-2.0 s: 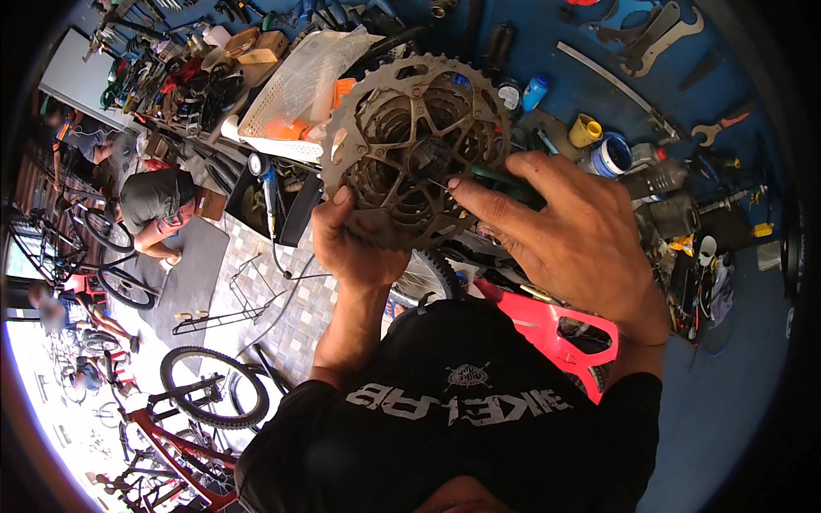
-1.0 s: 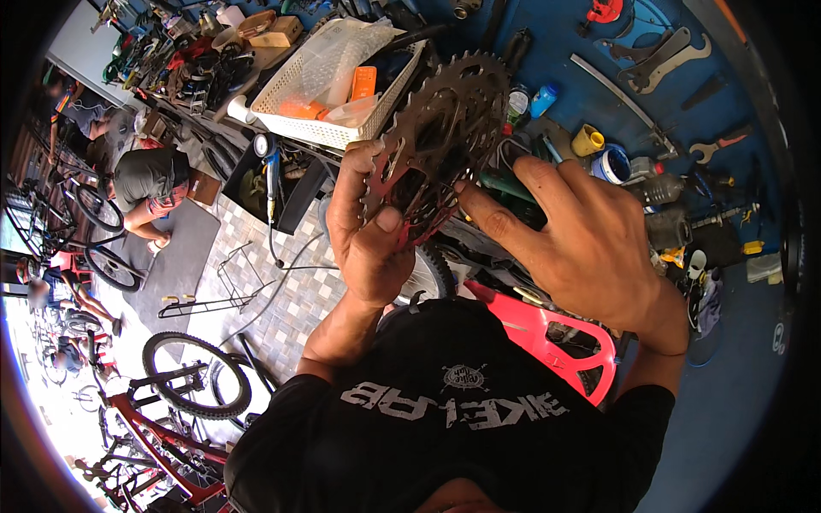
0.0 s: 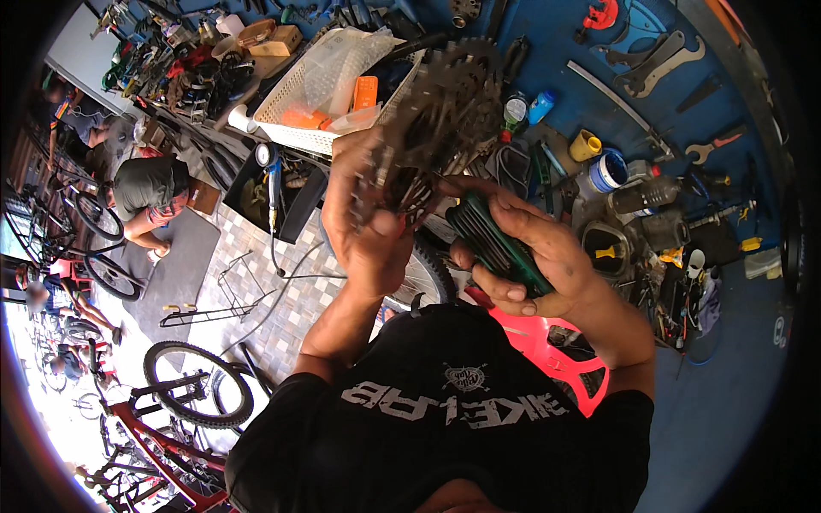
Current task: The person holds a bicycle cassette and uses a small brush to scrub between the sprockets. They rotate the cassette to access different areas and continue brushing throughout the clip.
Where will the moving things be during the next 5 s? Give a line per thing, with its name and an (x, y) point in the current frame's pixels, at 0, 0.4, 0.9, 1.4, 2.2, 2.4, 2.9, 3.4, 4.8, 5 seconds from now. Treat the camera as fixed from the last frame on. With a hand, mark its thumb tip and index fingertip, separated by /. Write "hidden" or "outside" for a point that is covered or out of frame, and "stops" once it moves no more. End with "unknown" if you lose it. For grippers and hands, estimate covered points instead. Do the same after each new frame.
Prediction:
bicycle cassette: (426, 136) (426, 140) (424, 145) (422, 149) (432, 156) (434, 155) (434, 147) (416, 135) (409, 154) (404, 156)
green folding hex key tool: (498, 244) (541, 179) (532, 178) (530, 181) (522, 186) (520, 182) (515, 202) (519, 236) (515, 193) (517, 184)
left hand: (380, 218)/(377, 130) (330, 178)/(370, 135) (321, 180)/(366, 136) (314, 195)/(363, 139) (366, 217)/(364, 139) (373, 228)/(370, 134) (397, 233)/(394, 138) (327, 213)/(357, 129) (302, 221)/(346, 144) (312, 227)/(336, 142)
right hand: (503, 202)/(451, 192) (525, 220)/(505, 177) (536, 215)/(498, 181) (542, 218)/(504, 185) (542, 225)/(498, 185) (537, 219)/(491, 181) (494, 202)/(473, 158) (528, 187)/(479, 171) (528, 224)/(481, 189) (505, 227)/(480, 180)

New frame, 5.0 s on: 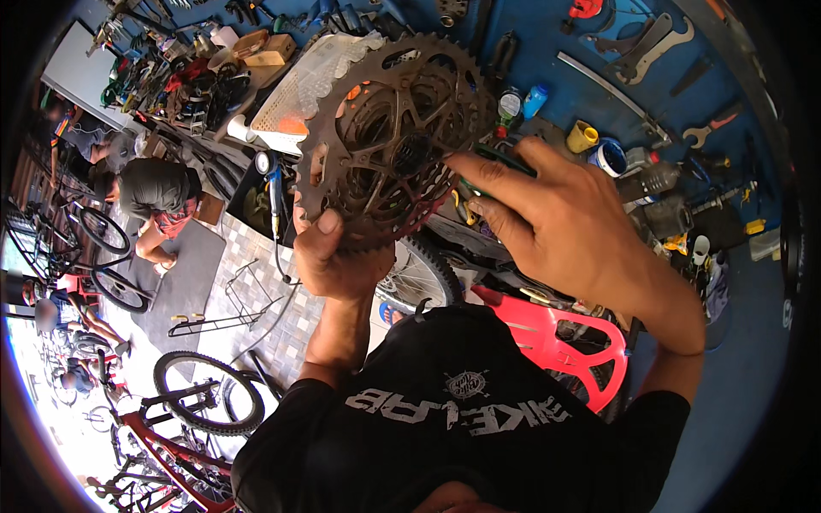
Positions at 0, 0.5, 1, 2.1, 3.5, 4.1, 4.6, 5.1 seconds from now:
bicycle cassette: (395, 144) (416, 133) (534, 258) (417, 141) (424, 140) (431, 136) (445, 134) (429, 137)
green folding hex key tool: (505, 164) (506, 215) hidden (544, 208) (505, 135) (506, 137) (522, 218) (612, 222)
left hand: (309, 216)/(329, 135) (360, 227)/(367, 139) (454, 407)/(528, 331) (321, 178)/(365, 135) (368, 207)/(377, 124) (399, 210)/(398, 135) (422, 212)/(408, 128) (323, 167)/(370, 118)
right hand: (497, 207)/(469, 162) (501, 180)/(459, 158) (539, 218)/(490, 203) (515, 220)/(517, 180) (498, 173)/(495, 145) (481, 164)/(488, 154) (480, 137)/(487, 175) (626, 141)/(599, 177)

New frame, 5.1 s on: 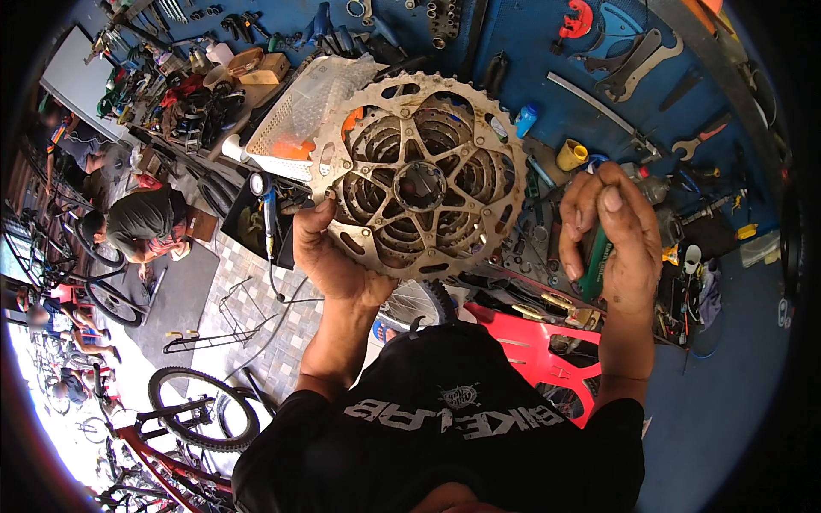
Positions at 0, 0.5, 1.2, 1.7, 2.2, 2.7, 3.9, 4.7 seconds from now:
bicycle cassette: (418, 177) (424, 185) (425, 195) (422, 198) (422, 196) (428, 196) (428, 188) (431, 197)
green folding hex key tool: (595, 262) (594, 212) (549, 149) (573, 172) (562, 173) (481, 165) (531, 148) (577, 134)
left hand: (316, 207)/(360, 158) (314, 223)/(367, 170) (318, 232)/(368, 179) (308, 228)/(364, 176) (309, 226)/(364, 176) (326, 232)/(380, 177) (330, 213)/(379, 153) (331, 223)/(378, 165)
right hand: (611, 182)/(584, 217) (530, 214)/(575, 191) (498, 192)/(546, 131) (511, 208)/(568, 151) (502, 210)/(556, 150) (448, 229)/(487, 148) (486, 186)/(535, 131) (513, 133)/(563, 106)

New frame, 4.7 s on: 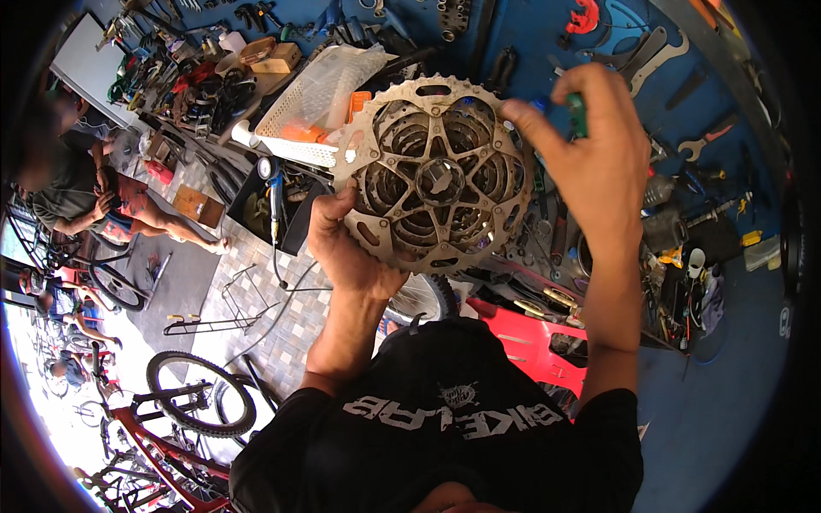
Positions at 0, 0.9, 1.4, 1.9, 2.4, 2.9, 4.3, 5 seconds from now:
bicycle cassette: (434, 174) (402, 190) (472, 186) (462, 193) (462, 190) (461, 188) (433, 174) (428, 175)
left hand: (334, 196)/(382, 142) (336, 224)/(356, 180) (490, 273)/(485, 209) (430, 205)/(403, 155) (438, 211)/(408, 151) (436, 209)/(407, 150) (338, 172)/(400, 143) (336, 169)/(391, 140)
right hand: (514, 114)/(563, 89) (453, 194)/(447, 175) (499, 202)/(481, 160) (518, 224)/(503, 168) (492, 215)/(495, 162) (491, 213)/(495, 160) (444, 228)/(468, 148) (438, 230)/(465, 149)

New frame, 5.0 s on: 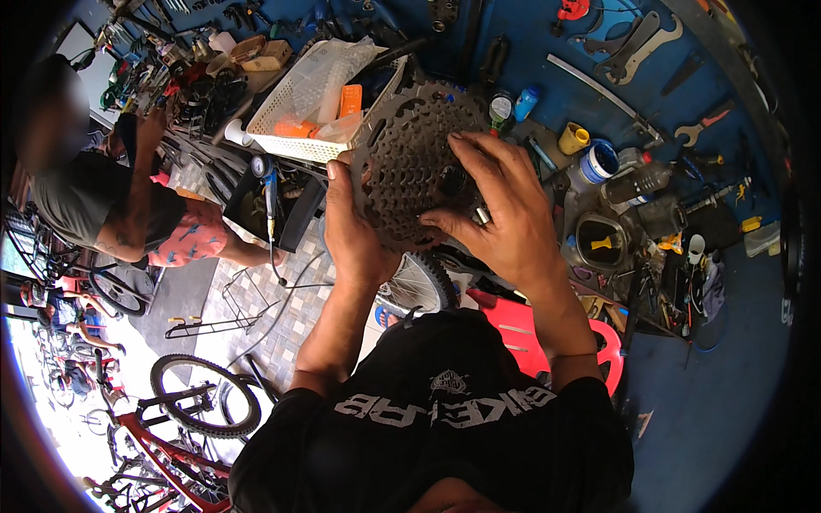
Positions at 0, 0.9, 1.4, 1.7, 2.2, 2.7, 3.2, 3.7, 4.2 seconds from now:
bicycle cassette: (419, 165) (427, 167) (428, 162) (430, 161) (437, 158) (497, 164) (556, 184) (540, 202) (409, 311)
left hand: (325, 163)/(381, 132) (316, 164)/(377, 132) (319, 159)/(380, 130) (321, 157)/(383, 127) (327, 153)/(389, 123) (519, 275)/(508, 217) (521, 180)/(480, 136) (495, 207)/(503, 187) (365, 321)/(382, 297)
right hand: (431, 222)/(455, 138) (444, 219)/(463, 149) (446, 214)/(465, 143) (447, 212)/(467, 141) (453, 211)/(475, 139) (585, 225)/(528, 151) (577, 222)/(572, 183) (574, 224)/(561, 195) (487, 289)/(473, 264)

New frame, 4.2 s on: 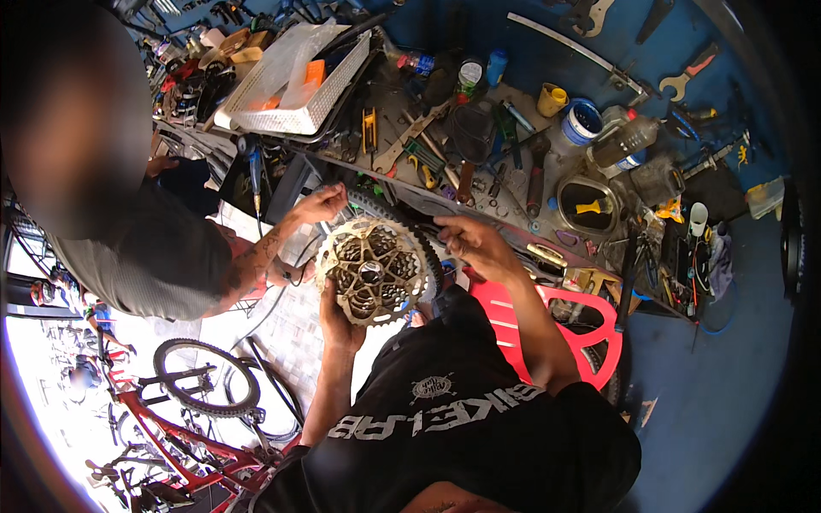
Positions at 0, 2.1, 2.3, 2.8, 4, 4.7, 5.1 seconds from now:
bicycle cassette: (372, 271) (282, 308) (281, 309) (287, 303) (306, 287) (296, 284) (299, 287)
green folding hex key tool: (425, 153) (299, 373) (300, 373) (303, 365) (322, 329) (352, 371) (346, 369)
left hand: (326, 279)/(347, 258) (294, 348)/(261, 326) (295, 350)/(266, 330) (301, 340)/(277, 322) (314, 319)/(280, 306) (305, 320)/(273, 295) (293, 324)/(274, 289)
right hand: (446, 244)/(436, 222) (377, 348)/(312, 347) (375, 349)/(312, 345) (367, 349)/(312, 337) (346, 334)/(328, 308) (354, 296)/(333, 310) (345, 333)/(361, 316)

